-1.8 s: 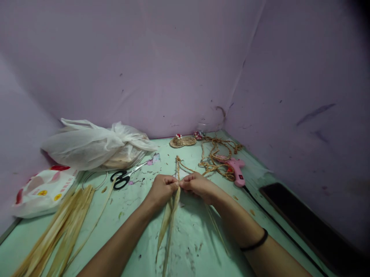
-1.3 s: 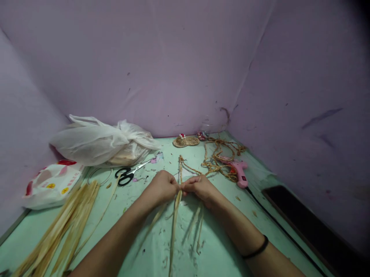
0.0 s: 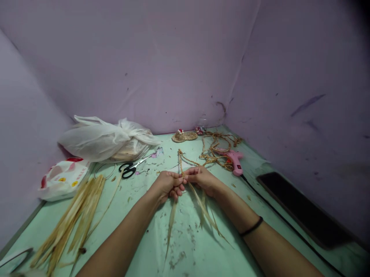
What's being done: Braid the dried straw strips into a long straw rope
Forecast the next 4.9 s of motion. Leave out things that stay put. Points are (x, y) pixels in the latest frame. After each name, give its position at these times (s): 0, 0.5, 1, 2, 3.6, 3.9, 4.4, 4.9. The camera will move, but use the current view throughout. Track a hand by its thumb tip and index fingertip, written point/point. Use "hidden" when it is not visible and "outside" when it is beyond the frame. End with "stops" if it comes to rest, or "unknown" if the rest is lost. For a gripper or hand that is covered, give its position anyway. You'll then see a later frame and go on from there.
left hand: (186, 180)/(186, 183) (185, 182)/(185, 188) (184, 194)/(184, 193) (176, 178)/(171, 175) (184, 181)/(184, 181) (184, 180)/(184, 181) (180, 185)/(184, 188) (179, 186)/(183, 178)
right hand: (184, 179)/(184, 182) (185, 181)/(184, 183) (189, 179)/(185, 174) (188, 178)/(184, 175) (188, 191)/(185, 194) (189, 174)/(188, 178) (186, 181)/(187, 182) (185, 181)/(185, 182)

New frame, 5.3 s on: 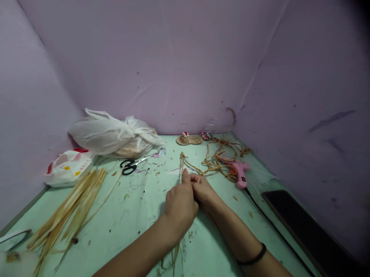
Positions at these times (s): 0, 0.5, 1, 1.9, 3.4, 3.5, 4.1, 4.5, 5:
braided straw rope with loose ends: (181, 178) (183, 181) (182, 183) (180, 184) (182, 187) (181, 185) (181, 183) (180, 185) (179, 188)
left hand: (189, 200)/(186, 174) (184, 184)/(184, 181) (182, 187)/(182, 189) (180, 187)/(178, 188) (181, 191)/(181, 194) (180, 191)/(179, 192) (180, 189)/(177, 189) (180, 188)/(178, 190) (174, 193)/(176, 195)
right hand: (185, 185)/(189, 185) (184, 185)/(185, 185) (185, 185)/(185, 187) (182, 182)/(182, 184) (184, 190)/(184, 190) (186, 190)/(184, 191) (181, 199)/(178, 199) (187, 176)/(187, 180) (184, 192)/(184, 194)

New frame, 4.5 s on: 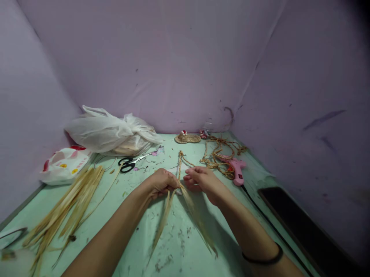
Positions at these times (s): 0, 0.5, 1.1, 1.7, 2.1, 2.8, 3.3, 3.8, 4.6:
braided straw rope with loose ends: (179, 182) (177, 185) (178, 178) (178, 182) (178, 182) (178, 185) (175, 188) (177, 179) (180, 188)
left hand: (179, 185)/(177, 187) (173, 190)/(174, 192) (180, 187)/(177, 192) (177, 191)/(177, 191) (177, 190)/(174, 190) (177, 190)/(176, 192) (172, 192)/(172, 196) (184, 200)/(182, 201) (179, 194)/(179, 197)
right hand: (185, 173)/(185, 177) (182, 189)/(182, 191) (180, 188)/(181, 189) (184, 190)/(181, 191) (180, 196)/(179, 197) (178, 190)/(179, 191) (178, 191)/(178, 191) (181, 192)/(180, 191) (184, 193)/(182, 194)

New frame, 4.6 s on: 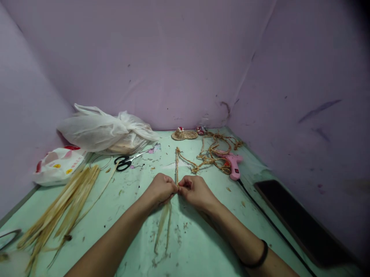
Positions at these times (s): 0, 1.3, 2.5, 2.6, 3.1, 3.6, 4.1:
right hand: (180, 189)/(178, 190) (177, 185)/(177, 189) (175, 187)/(178, 191) (175, 187)/(178, 192) (175, 185)/(179, 191) (181, 188)/(181, 194) (176, 202)/(175, 205)

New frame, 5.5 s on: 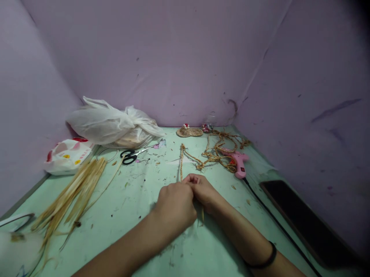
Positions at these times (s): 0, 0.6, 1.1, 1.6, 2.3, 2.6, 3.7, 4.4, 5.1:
braided straw rope with loose ends: (181, 179) (184, 185) (183, 184) (182, 185) (181, 177) (181, 183) (182, 186) (182, 188) (182, 185)
right hand: (184, 187)/(184, 186) (185, 189)/(185, 188) (187, 196)/(185, 199) (188, 181)/(184, 184) (186, 190)/(184, 188) (183, 189)/(184, 189) (183, 201)/(182, 205) (183, 191)/(185, 194) (182, 190)/(185, 191)

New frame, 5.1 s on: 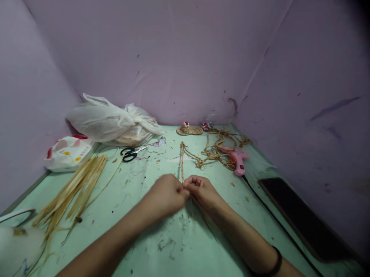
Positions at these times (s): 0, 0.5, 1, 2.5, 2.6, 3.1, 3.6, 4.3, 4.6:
single dried straw strip: (108, 182) (108, 182) (108, 182) (108, 182) (108, 182) (108, 182) (102, 187) (160, 232) (152, 223)
left hand: (184, 193)/(181, 201) (183, 185)/(185, 192) (181, 192)/(179, 193) (177, 185)/(176, 189) (176, 183)/(175, 188) (101, 155)/(99, 157) (118, 166)/(118, 166) (182, 189)/(181, 195) (177, 191)/(175, 194)

